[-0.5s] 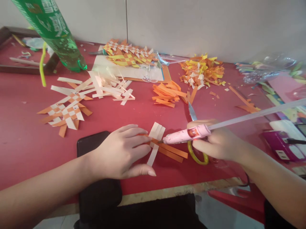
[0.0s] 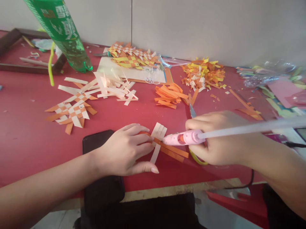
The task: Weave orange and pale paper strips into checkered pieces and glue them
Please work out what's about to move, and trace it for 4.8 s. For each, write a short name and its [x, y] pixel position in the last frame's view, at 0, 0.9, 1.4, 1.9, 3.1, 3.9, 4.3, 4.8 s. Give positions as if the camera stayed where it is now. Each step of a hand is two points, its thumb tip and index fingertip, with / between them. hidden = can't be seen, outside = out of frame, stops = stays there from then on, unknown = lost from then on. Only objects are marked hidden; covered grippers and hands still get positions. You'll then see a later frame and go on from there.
pink hot glue gun: [187, 137] [216, 118] stops
left hand: [159, 174]/[153, 149] [144, 147]/[153, 147] [148, 147]/[153, 147] [145, 150]/[158, 143] [144, 151]/[156, 143] [146, 153]/[161, 142] [147, 159]/[160, 143] [144, 161]/[161, 143]
right hand: [191, 137]/[203, 140] [217, 124]/[211, 116] [166, 140]/[164, 143] [165, 136]/[164, 138] [164, 137]/[166, 139] [170, 137]/[175, 141] [182, 135]/[186, 138] [169, 103]/[167, 106]

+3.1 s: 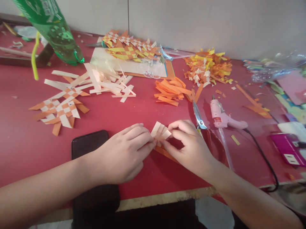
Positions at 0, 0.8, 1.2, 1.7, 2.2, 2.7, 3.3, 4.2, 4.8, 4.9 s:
orange and pale woven paper piece: [159, 139] [159, 139] [159, 141] [160, 142] [157, 143] [156, 145] [152, 142] [165, 147] [158, 137] [156, 135]
orange paper strip: hidden hidden hidden hidden [169, 122] [161, 135] [173, 117] [190, 145] [178, 128] [183, 124]
left hand: [142, 154]/[155, 144] [144, 156]/[161, 143] [145, 163]/[160, 144] [141, 164]/[160, 145] [141, 148]/[147, 141] [144, 145]/[149, 138] [139, 130]/[149, 119] [159, 138]/[156, 120] [157, 129]/[146, 115] [154, 128]/[143, 115]
right hand: [164, 138]/[166, 140] [171, 138]/[177, 143] [186, 136]/[190, 141] [170, 99]/[167, 103] [170, 122]/[166, 124] [173, 133]/[161, 134] [177, 123]/[175, 116] [171, 129]/[172, 135] [174, 120]/[170, 124] [180, 115]/[174, 120]

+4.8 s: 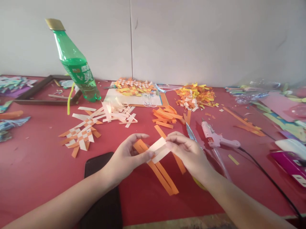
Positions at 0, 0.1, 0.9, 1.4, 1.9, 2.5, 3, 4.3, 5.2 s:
orange and pale woven paper piece: [156, 156] [154, 155] [156, 159] [157, 166] [157, 166] [161, 171] [160, 172] [156, 171] [157, 172]
orange paper strip: [172, 148] [175, 145] [169, 150] [164, 153] [170, 150] [168, 165] [167, 167] [169, 169] [166, 168]
left hand: [154, 149]/[146, 138] [152, 148]/[144, 138] [148, 154]/[151, 148] [149, 154]/[155, 151] [152, 159]/[153, 165] [154, 168]/[156, 169] [154, 177]/[160, 172] [149, 166]/[149, 171] [151, 164]/[152, 166]
right hand: [167, 141]/[165, 145] [171, 137]/[168, 141] [165, 152]/[163, 151] [160, 155]/[159, 156] [169, 144]/[162, 143] [163, 157]/[160, 157] [163, 163]/[157, 165] [160, 164]/[157, 164] [164, 167]/[155, 170]

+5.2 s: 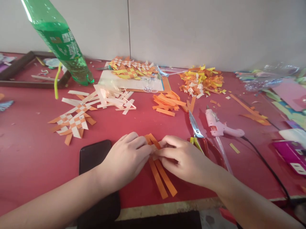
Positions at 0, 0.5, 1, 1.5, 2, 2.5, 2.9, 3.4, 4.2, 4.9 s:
left hand: [149, 152]/[150, 154] [150, 159]/[146, 163] [153, 161]/[153, 160] [158, 168]/[155, 162] [159, 170]/[155, 160] [159, 173]/[156, 160] [158, 176]/[153, 162] [160, 178]/[152, 161] [160, 188]/[155, 159] [157, 188]/[155, 157]
right hand: [163, 155]/[154, 157] [167, 152]/[157, 153] [161, 150]/[154, 149] [163, 153]/[154, 150] [164, 151]/[154, 149] [165, 151]/[153, 150] [168, 150]/[153, 150] [171, 151]/[156, 149] [191, 134]/[178, 126] [226, 127]/[221, 120]

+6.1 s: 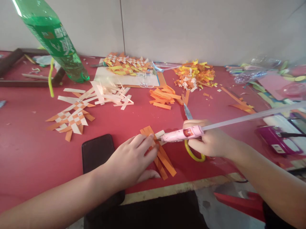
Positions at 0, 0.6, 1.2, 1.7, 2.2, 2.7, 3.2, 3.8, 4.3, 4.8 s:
pink hot glue gun: [186, 134] [184, 132] [223, 103] [209, 118] [208, 116] stops
right hand: [191, 138]/[191, 141] [190, 135]/[197, 136] [216, 121]/[215, 116] [220, 120]/[212, 112] [175, 131]/[168, 135] [160, 142]/[153, 144] [160, 144]/[150, 142] [161, 140]/[160, 139] [162, 135]/[161, 137] [162, 144]/[158, 146]

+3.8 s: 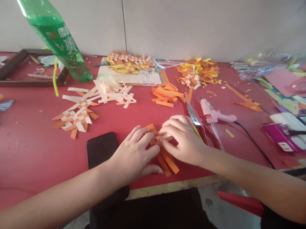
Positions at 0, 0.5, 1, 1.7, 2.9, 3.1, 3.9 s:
orange and pale woven paper piece: [159, 144] [159, 143] [160, 144] [158, 143] [153, 135] [152, 135] [147, 127]
left hand: [164, 171]/[156, 148] [164, 172]/[156, 148] [163, 171]/[155, 149] [142, 140]/[155, 135] [153, 130]/[149, 130] [151, 128]/[146, 123] [146, 122]/[138, 110]
right hand: [164, 137]/[163, 137] [165, 133]/[164, 134] [166, 142]/[161, 144] [176, 157]/[159, 143] [164, 130]/[162, 126] [164, 129]/[163, 125] [170, 130]/[161, 123]

